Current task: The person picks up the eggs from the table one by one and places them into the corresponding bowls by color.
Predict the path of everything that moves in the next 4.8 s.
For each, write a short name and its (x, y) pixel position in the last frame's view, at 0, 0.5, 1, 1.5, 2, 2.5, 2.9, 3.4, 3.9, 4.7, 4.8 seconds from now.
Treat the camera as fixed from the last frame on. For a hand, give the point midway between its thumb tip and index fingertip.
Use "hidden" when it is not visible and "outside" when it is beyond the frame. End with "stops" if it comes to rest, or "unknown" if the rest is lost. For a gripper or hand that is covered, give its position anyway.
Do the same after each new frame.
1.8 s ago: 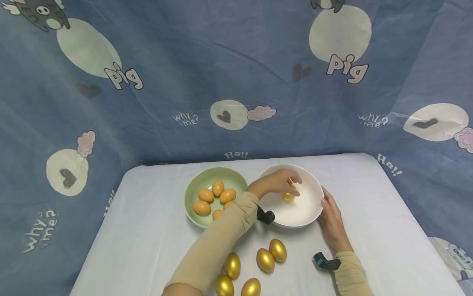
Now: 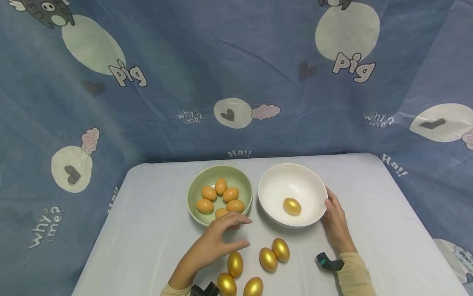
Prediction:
golden egg: (235, 264) (235, 264) (235, 265) (235, 264) (235, 263) (238, 256) (247, 244) (260, 224) (271, 208) (290, 190) (291, 188)
left hand: (245, 232) (235, 254) (234, 262) (235, 263) (235, 261) (238, 254) (246, 245) (258, 226) (269, 209) (288, 190) (288, 188)

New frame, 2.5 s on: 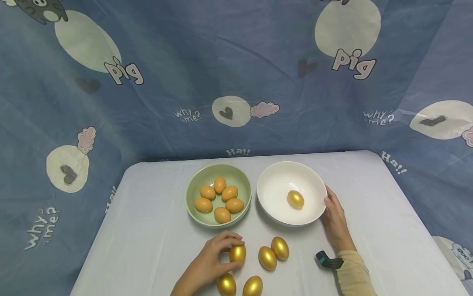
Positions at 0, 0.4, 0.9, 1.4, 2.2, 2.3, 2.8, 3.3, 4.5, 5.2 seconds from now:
golden egg: (237, 255) (246, 243) (259, 223) (270, 207) (290, 188) (290, 187) (297, 182) (297, 183) (296, 188) (291, 190)
left hand: (237, 253) (246, 244) (257, 225) (268, 208) (287, 189) (288, 187) (294, 181) (294, 183) (293, 190) (292, 182)

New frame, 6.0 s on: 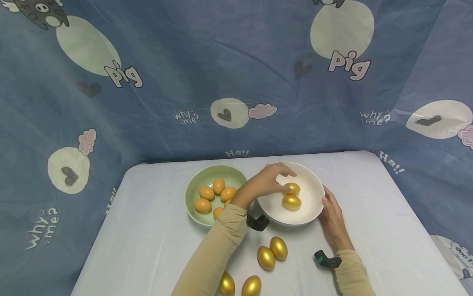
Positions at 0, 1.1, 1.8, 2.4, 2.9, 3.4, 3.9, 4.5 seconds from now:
golden egg: (227, 284) (227, 284) (227, 284) (227, 284) (225, 285) (226, 284) (230, 275) (239, 257)
left hand: (286, 183) (259, 216) (236, 247) (228, 274) (228, 285) (227, 283) (232, 275) (239, 256)

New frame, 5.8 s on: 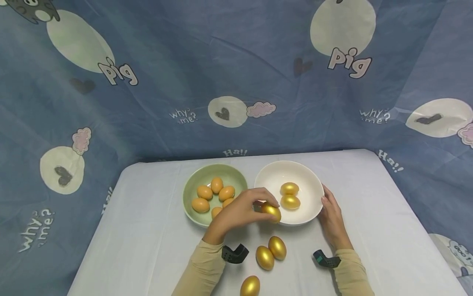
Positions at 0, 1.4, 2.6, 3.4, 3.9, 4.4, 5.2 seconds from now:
golden egg: (271, 213) (288, 178) (287, 183) (284, 185) stops
left hand: (270, 212) (286, 177) (285, 182) (276, 184) (266, 193) (255, 217) (249, 271)

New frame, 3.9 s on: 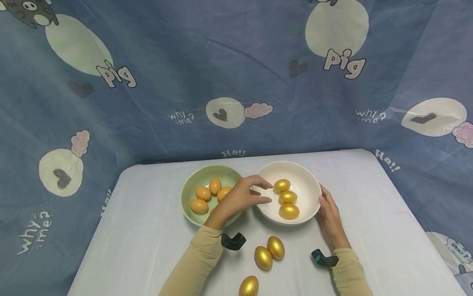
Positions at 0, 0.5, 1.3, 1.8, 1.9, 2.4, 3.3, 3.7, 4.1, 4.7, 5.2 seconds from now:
golden egg: (249, 287) (249, 287) (249, 287) (249, 287) (249, 288) (250, 288) (257, 294) (258, 295) (256, 287) (256, 257) (262, 223)
left hand: (264, 193) (253, 217) (247, 271) (250, 291) (250, 292) (249, 291) outside outside (255, 289) (255, 256) (259, 223)

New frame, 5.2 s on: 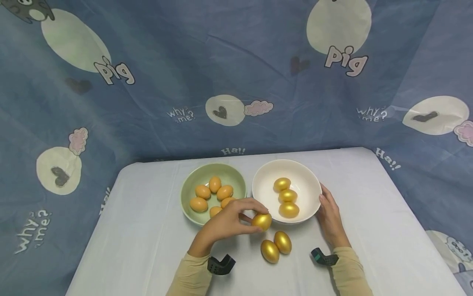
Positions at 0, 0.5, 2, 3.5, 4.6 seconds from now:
golden egg: (262, 221) (267, 202) (295, 186) (297, 196) (296, 196)
left hand: (258, 222) (265, 202) (292, 185) (293, 194) (274, 206)

